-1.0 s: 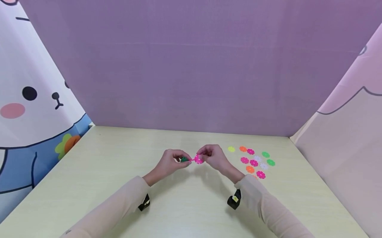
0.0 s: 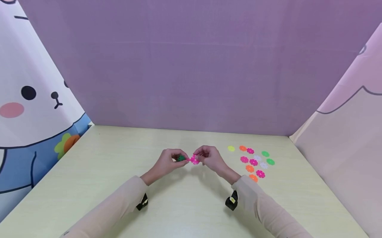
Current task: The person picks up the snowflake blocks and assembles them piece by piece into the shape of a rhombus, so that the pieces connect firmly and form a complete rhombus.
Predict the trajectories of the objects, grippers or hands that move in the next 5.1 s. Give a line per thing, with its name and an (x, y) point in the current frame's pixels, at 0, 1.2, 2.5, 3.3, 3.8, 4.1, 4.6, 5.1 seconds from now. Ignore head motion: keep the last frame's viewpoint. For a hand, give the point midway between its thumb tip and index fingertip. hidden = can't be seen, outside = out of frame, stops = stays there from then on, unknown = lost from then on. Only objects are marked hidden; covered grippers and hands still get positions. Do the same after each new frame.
yellow snowflake block: (231, 148) (231, 148) (231, 148) (228, 146) (219, 150) (213, 153) (205, 155) (202, 155)
right hand: (194, 156) (226, 147) (230, 149) (228, 145) (221, 149) (214, 153) (207, 155) (203, 156)

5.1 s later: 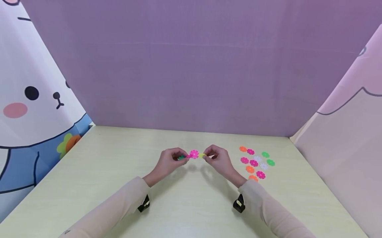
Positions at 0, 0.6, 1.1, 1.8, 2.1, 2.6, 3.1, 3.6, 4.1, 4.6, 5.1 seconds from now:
green, pink and brown snowflake block chain: (181, 157) (184, 163) (184, 166) (181, 167) stops
pink snowflake block: (194, 154) (193, 155) (192, 155) (190, 156) (190, 156) (190, 157) (189, 157) (187, 156) (184, 155) stops
yellow snowflake block: (202, 155) (201, 155) (200, 155) (197, 156) (197, 156) (197, 157) (197, 157) (194, 155) (191, 152) stops
right hand: (203, 156) (201, 156) (201, 156) (198, 157) (198, 157) (197, 158) (199, 158) (218, 158) (237, 159) (243, 161) (244, 160)

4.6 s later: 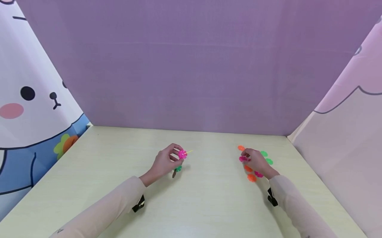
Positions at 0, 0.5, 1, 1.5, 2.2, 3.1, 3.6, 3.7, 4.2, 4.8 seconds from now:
pink snowflake block: (243, 159) (243, 158) (244, 158) (238, 155) (217, 153) (199, 147) (197, 148) stops
right hand: (242, 160) (242, 159) (242, 158) (237, 154) (217, 151) (197, 146) (196, 146) stops

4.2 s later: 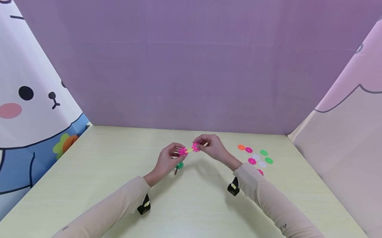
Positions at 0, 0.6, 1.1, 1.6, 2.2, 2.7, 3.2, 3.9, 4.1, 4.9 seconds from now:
pink snowflake block: (183, 152) (182, 152) (182, 152) (180, 153) (178, 152) (175, 152) stops
yellow snowflake block: (189, 150) (188, 151) (188, 151) (187, 151) (184, 150) (180, 149) stops
pink snowflake block: (195, 147) (194, 148) (193, 148) (191, 147) (188, 144) (185, 144) stops
orange snowflake block: (247, 168) (247, 168) (247, 168) (247, 168) (247, 168) (247, 168) (247, 168) (248, 166) (248, 166) (241, 159)
left hand: (184, 152) (184, 154) (184, 154) (182, 154) (180, 153) stops
right hand: (194, 145) (192, 146) (192, 146) (191, 144) (212, 150) (234, 159) (245, 166) (247, 168) (247, 167) (241, 157)

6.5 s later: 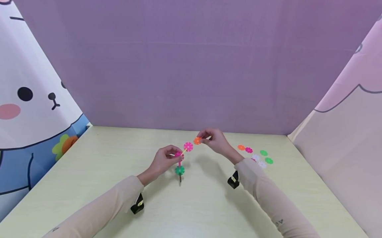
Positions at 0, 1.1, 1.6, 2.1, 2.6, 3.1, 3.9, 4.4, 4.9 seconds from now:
left hand: (181, 155) (183, 156) (183, 155) (185, 149) stops
right hand: (197, 140) (195, 141) (195, 141) (194, 141) (194, 142) (194, 143) stops

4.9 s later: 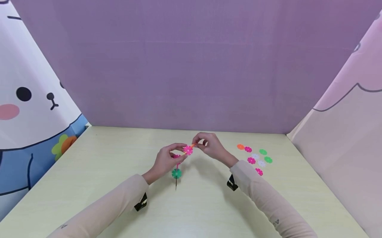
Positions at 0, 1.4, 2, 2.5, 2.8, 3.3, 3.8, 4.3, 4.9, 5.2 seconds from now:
pink snowflake block: (188, 150) (182, 147) (181, 146) (180, 146) (181, 146) (181, 146) (181, 146) stops
orange snowflake block: (193, 145) (186, 141) (185, 139) (184, 140) (185, 140) (185, 140) (185, 140) (187, 140) stops
orange snowflake block: hidden (251, 176) (250, 176) (251, 176) (251, 176) (243, 166) (228, 153) (212, 140) (197, 132) (193, 135)
right hand: (192, 146) (243, 166) (250, 176) (251, 176) (250, 174) (243, 164) (227, 151) (210, 138) (196, 131) (192, 132)

